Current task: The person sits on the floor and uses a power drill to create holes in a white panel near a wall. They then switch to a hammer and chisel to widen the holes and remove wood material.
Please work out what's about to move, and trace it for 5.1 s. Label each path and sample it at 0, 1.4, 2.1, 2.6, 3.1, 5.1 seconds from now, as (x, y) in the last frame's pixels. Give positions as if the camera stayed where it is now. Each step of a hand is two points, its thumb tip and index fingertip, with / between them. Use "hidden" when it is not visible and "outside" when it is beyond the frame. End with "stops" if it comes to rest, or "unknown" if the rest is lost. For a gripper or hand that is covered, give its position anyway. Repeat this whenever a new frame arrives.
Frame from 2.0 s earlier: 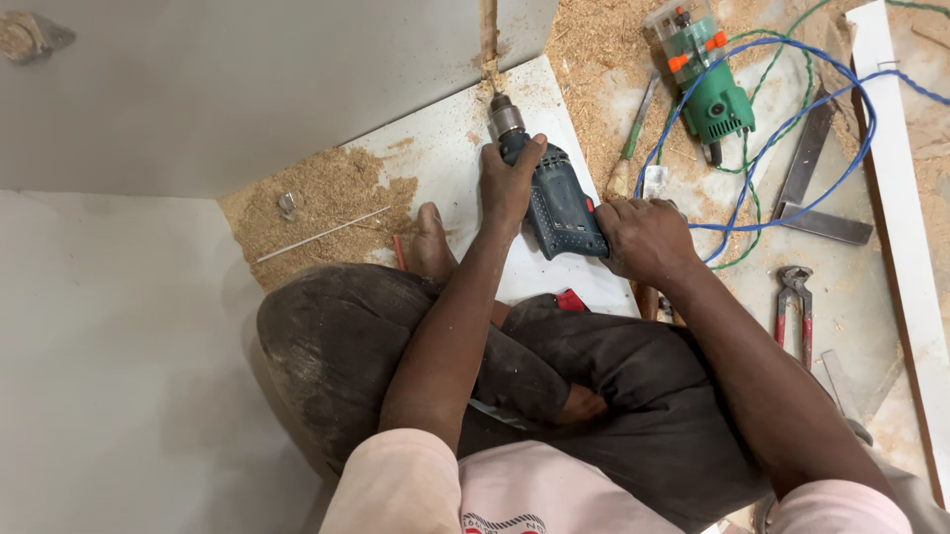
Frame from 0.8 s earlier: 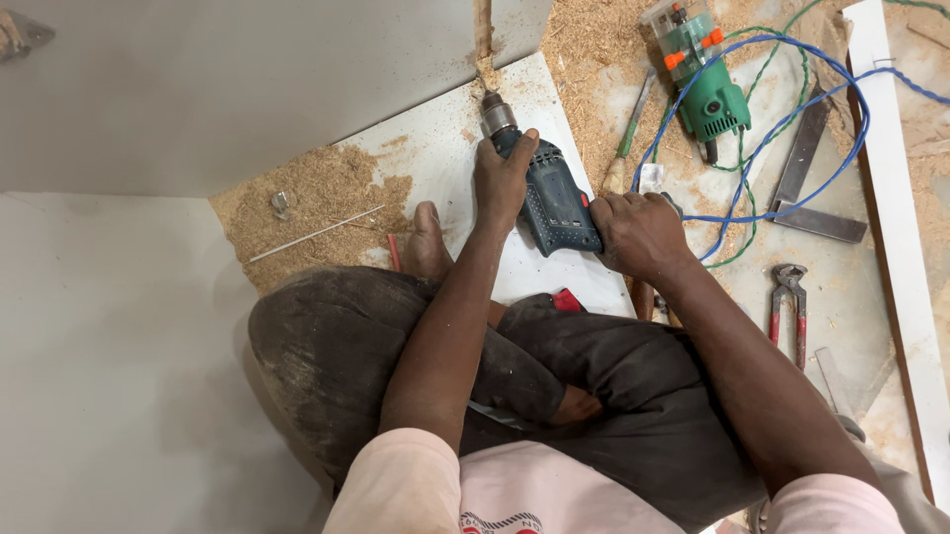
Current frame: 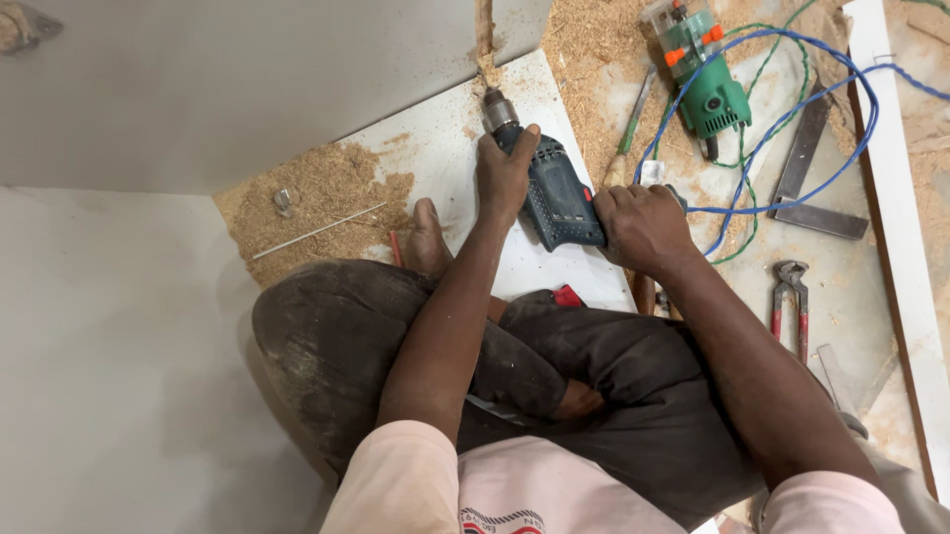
left hand: (535, 129)/(512, 143) (535, 131)/(506, 138) (537, 130)/(515, 141) (534, 126)/(511, 139) (524, 126)/(513, 137) outside

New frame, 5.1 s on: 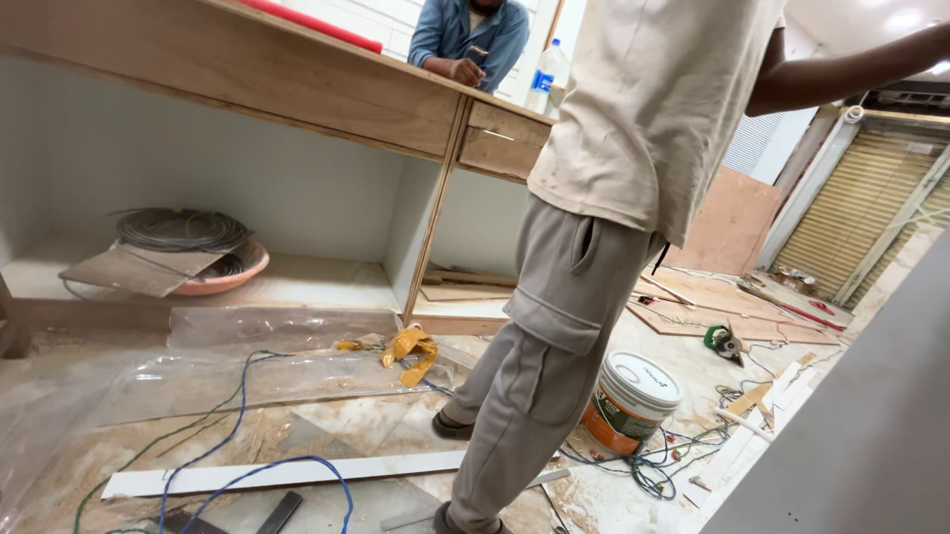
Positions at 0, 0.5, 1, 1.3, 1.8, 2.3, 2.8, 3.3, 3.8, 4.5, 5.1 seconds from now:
left hand: (472, 338)/(480, 341) (647, 246)/(647, 253) (388, 449)/(397, 452) (325, 504)/(337, 512) outside outside outside outside outside outside outside

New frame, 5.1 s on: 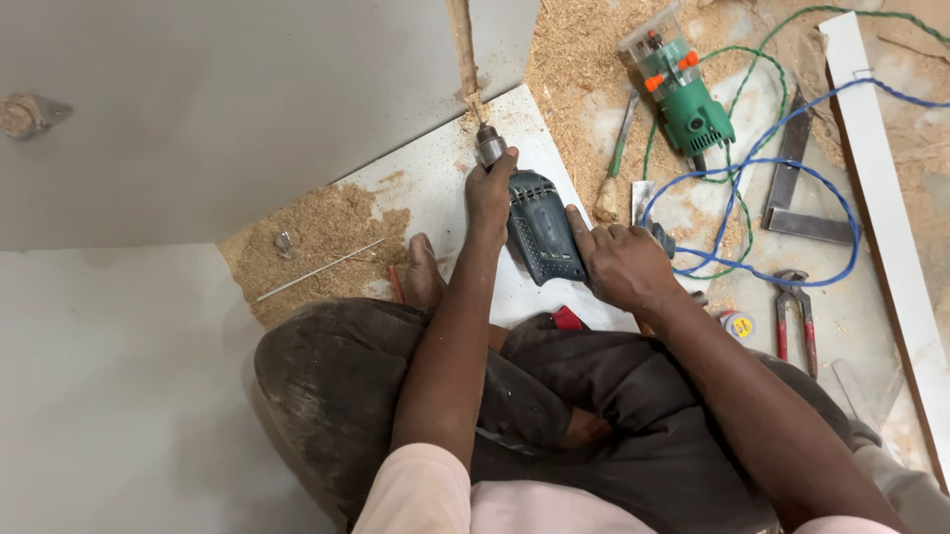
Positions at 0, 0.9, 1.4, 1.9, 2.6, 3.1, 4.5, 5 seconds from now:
dark blue corded power drill: (542, 225) (543, 224) (543, 229) (541, 229) (544, 231) (549, 203) (520, 185) (517, 185)
left hand: (511, 154)/(511, 160) (510, 150)/(514, 160) (513, 154)/(513, 164) (505, 157)/(509, 165) (508, 160)/(512, 168) (497, 163)/(528, 157) (475, 149)/(500, 148) (469, 150)/(498, 148)
right hand: (593, 258)/(577, 207) (593, 254)/(577, 204) (596, 254)/(578, 206) (595, 256)/(576, 206) (594, 263)/(576, 212) (584, 272)/(583, 220) (544, 251)/(543, 243) (542, 252)/(547, 237)

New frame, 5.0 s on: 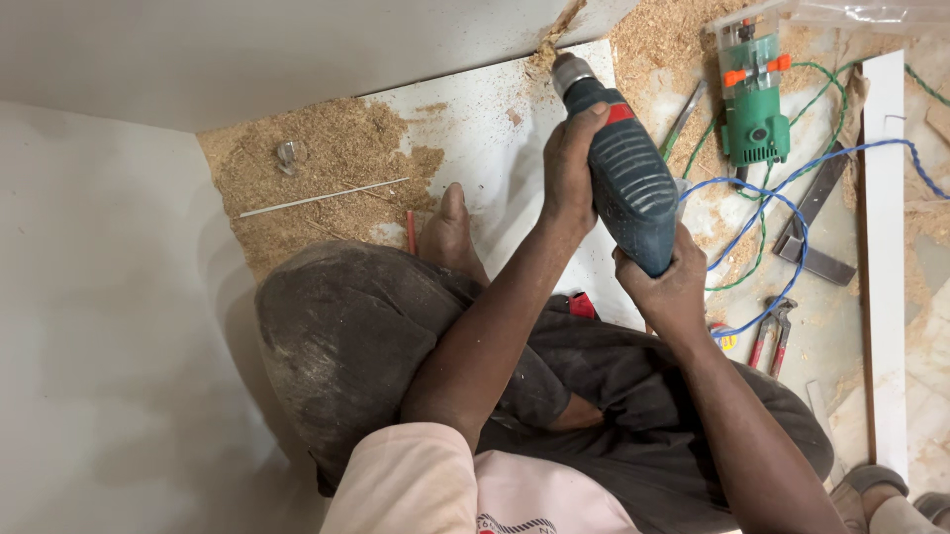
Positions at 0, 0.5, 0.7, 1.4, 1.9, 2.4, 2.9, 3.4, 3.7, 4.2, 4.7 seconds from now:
dark blue corded power drill: (629, 171) (631, 170) (626, 170) (631, 177) (620, 176) (622, 167) (608, 178) stops
left hand: (597, 110)/(619, 117) (596, 109)/(611, 112) (595, 110)/(612, 114) (603, 114)/(611, 118) (597, 115)/(608, 118) (590, 107)/(604, 110) (578, 123)/(606, 120) (592, 95)/(598, 100) (587, 97)/(592, 104) (584, 101)/(590, 109) (588, 97)/(600, 110)
right hand: (626, 252)/(635, 237) (626, 250)/(630, 242) (624, 254)/(630, 242) (618, 251)/(625, 245) (610, 252)/(618, 241) (617, 246)/(625, 229) (615, 252)/(631, 209) (610, 256)/(634, 202) (607, 258)/(632, 198) (613, 258)/(637, 201) (605, 261)/(638, 202)

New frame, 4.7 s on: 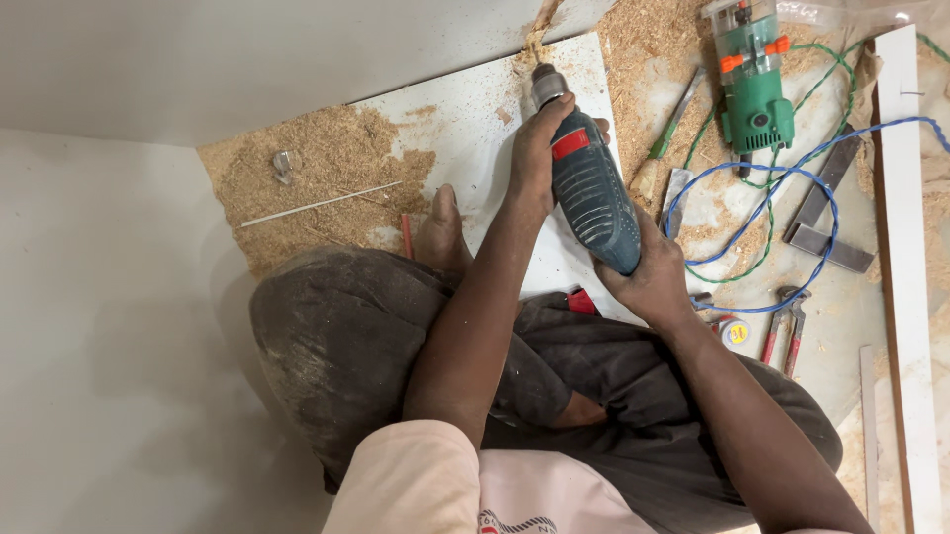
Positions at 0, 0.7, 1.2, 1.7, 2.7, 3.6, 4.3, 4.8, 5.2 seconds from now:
dark blue corded power drill: (591, 181) (591, 181) (593, 179) (594, 179) (592, 181) (592, 179) (619, 178) (610, 168) (603, 174)
left hand: (567, 98)/(582, 109) (567, 100)/(585, 109) (572, 95)/(588, 104) (572, 96)/(588, 105) (572, 98)/(592, 110) (575, 95)/(590, 107) (593, 97)/(608, 102) (590, 90)/(606, 99) (586, 93)/(600, 100)
right hand: (596, 260)/(626, 199) (602, 256)/(633, 198) (603, 257)/(637, 199) (602, 255)/(634, 197) (601, 256)/(634, 200) (597, 254)/(631, 201) (623, 249)/(649, 204) (617, 246)/(651, 194) (612, 248)/(644, 195)

